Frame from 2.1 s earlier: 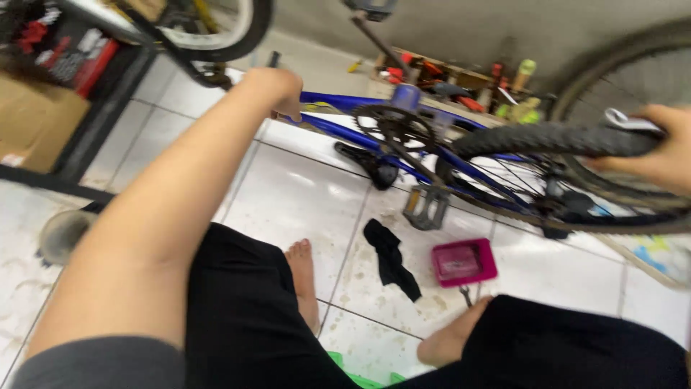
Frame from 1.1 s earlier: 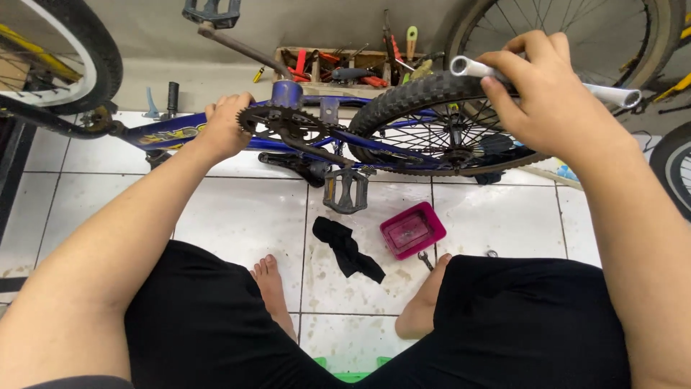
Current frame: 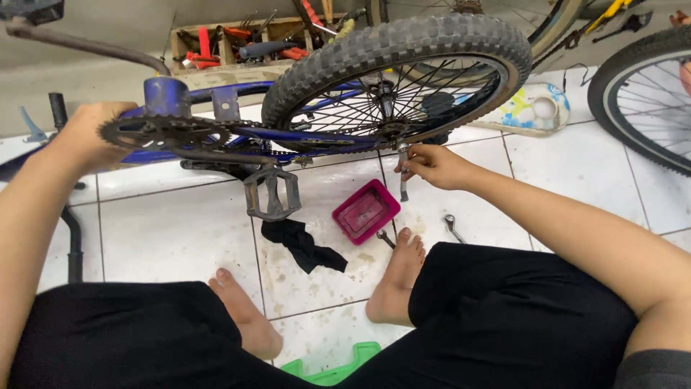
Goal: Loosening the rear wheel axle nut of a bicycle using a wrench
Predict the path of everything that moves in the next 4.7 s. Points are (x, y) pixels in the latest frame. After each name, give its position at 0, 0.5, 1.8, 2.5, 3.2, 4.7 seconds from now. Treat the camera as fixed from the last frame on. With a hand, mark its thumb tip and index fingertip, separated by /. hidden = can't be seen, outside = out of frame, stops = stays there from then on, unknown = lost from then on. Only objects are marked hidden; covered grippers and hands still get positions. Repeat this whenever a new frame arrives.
long silver ring wrench: (403, 173) (392, 165) (439, 136) (407, 172) (396, 161) (444, 154)
left hand: (142, 129)/(136, 140) (141, 131)/(136, 135) (142, 131)/(137, 135) (138, 128)/(129, 136) (138, 133)/(129, 130) (123, 136)/(127, 139)
right hand: (409, 166)/(405, 168) (400, 164)/(395, 160) (410, 145)/(415, 134) (405, 165)/(404, 171) (397, 158)/(397, 156) (404, 169)/(418, 163)

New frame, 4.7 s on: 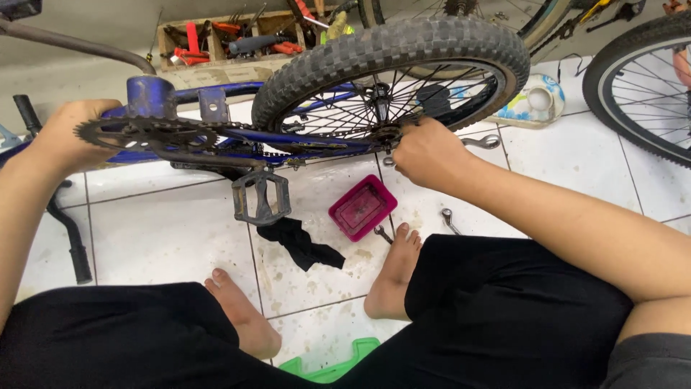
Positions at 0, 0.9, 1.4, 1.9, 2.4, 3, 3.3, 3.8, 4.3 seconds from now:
long silver ring wrench: (443, 148) (387, 173) (383, 169) (393, 160) (414, 149) (453, 128) (456, 126) (397, 176) (385, 163)
left hand: (113, 134)/(118, 137) (109, 135)/(111, 130) (110, 131)/(108, 131) (114, 132)/(108, 127) (120, 127)/(109, 126) (124, 130)/(119, 132) (121, 129)/(116, 128) (121, 128)/(114, 131) (112, 130)/(109, 130)
right hand: (402, 164)/(417, 158) (394, 166)/(388, 172) (391, 159)/(383, 164) (390, 153)/(390, 153) (399, 150)/(399, 150) (405, 142)/(418, 142) (412, 149)/(423, 146) (401, 167)/(396, 173) (391, 157)/(389, 157)

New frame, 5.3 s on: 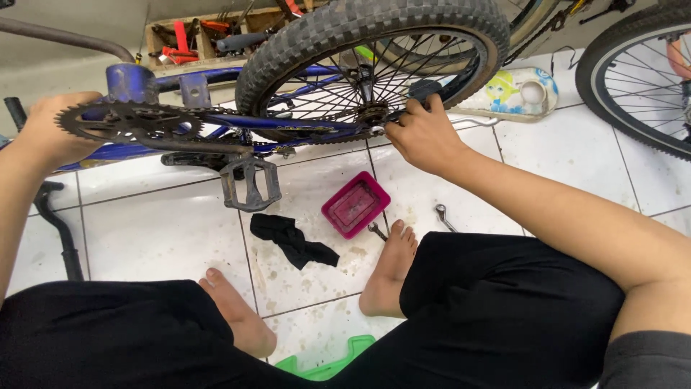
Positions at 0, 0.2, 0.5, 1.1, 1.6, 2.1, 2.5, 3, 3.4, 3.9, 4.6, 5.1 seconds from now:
long silver ring wrench: (436, 124) (438, 118) (412, 150) (377, 165) (389, 150) (418, 121) (434, 118) (377, 172) (380, 156) (398, 135) (393, 166) (374, 153)
left hand: (108, 122)/(94, 127) (110, 125)/(102, 122) (108, 128)/(105, 124) (108, 124)/(102, 123) (112, 122)/(102, 130) (109, 125)/(101, 124) (111, 124)/(104, 127) (109, 130)/(110, 127) (113, 127)/(111, 129) (117, 130)/(112, 127) (110, 127)/(108, 129) (114, 125)/(114, 119)
right hand: (389, 132)/(396, 128) (389, 133)/(402, 131) (394, 150)/(398, 150) (381, 150)/(379, 160) (385, 143)/(383, 148) (388, 130)/(393, 126) (388, 131)/(395, 128) (382, 152)/(374, 162) (384, 143)/(377, 148) (390, 133)/(392, 132) (392, 152)/(388, 160) (381, 145)/(375, 149)

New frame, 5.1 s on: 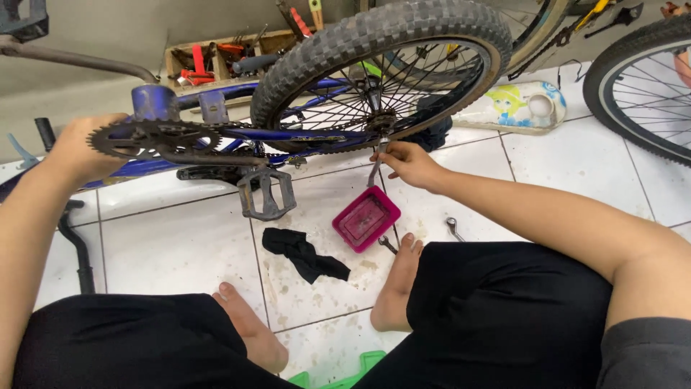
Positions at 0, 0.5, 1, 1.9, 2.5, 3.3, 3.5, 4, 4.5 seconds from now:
long silver ring wrench: (376, 164) (402, 145) (443, 119) (383, 166) (430, 132) (380, 169) (375, 161) (378, 157) (417, 130)
right hand: (382, 156)/(376, 160) (394, 147)/(393, 143) (396, 134)/(407, 133) (388, 150)/(381, 159) (394, 134)/(401, 134) (387, 156)/(381, 162) (383, 151)/(379, 158) (383, 144)/(384, 148) (391, 135)/(399, 135)

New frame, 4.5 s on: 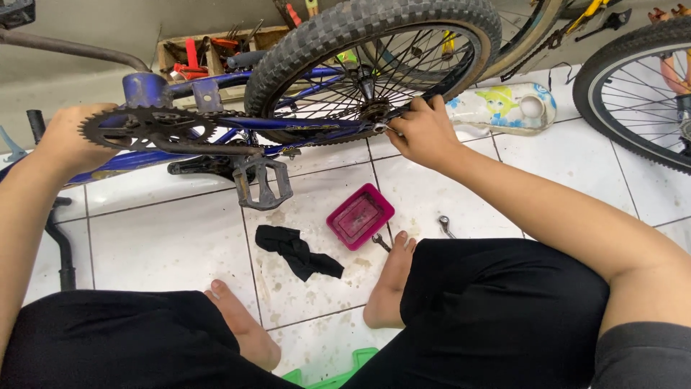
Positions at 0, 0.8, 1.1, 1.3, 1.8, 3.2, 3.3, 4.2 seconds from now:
long silver ring wrench: (416, 125) (402, 158) (384, 168) (377, 160) (379, 151) (378, 155) (377, 149) (410, 140)
right hand: (390, 130)/(398, 130) (396, 146)/(397, 155) (390, 150)/(383, 160) (385, 144)/(377, 152) (386, 139)/(379, 146) (384, 140)/(378, 147) (384, 138)/(379, 143) (396, 136)/(396, 131)

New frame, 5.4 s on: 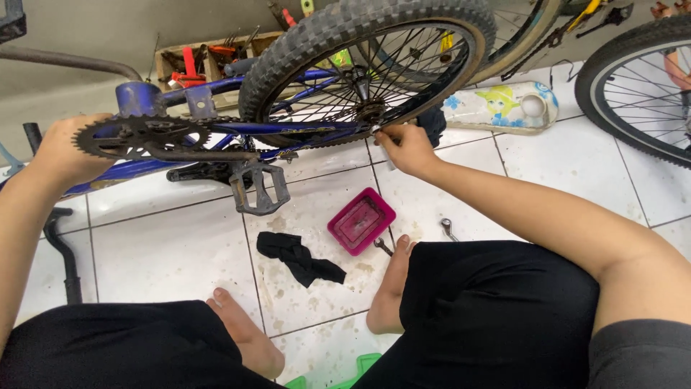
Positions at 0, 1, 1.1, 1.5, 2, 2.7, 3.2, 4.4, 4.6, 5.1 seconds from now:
long silver ring wrench: (383, 148) (468, 77) (484, 37) (498, 13) (476, 15) (520, 9) (517, 10) (516, 35) (513, 39) (513, 54)
blue bicycle: (205, 125) (214, 123) (207, 127) (218, 130) (220, 136) (217, 137) (219, 136) (216, 138) (215, 136) (205, 140)
left hand: (110, 143)/(110, 132) (112, 145)/(121, 129) (113, 143)/(118, 135) (120, 151)/(115, 133) (123, 149)/(120, 134) (126, 157)/(124, 123) (123, 162)/(126, 134) (179, 144)/(172, 114) (169, 139)/(163, 118) (150, 145)/(153, 79)
right hand: (381, 136)/(380, 142) (410, 83)/(414, 67) (427, 36)/outside (425, 28)/outside (400, 51)/(411, 22) (435, 58)/(451, 6) (436, 37)/(448, 2) (437, 36)/outside (440, 38)/outside (449, 46)/outside

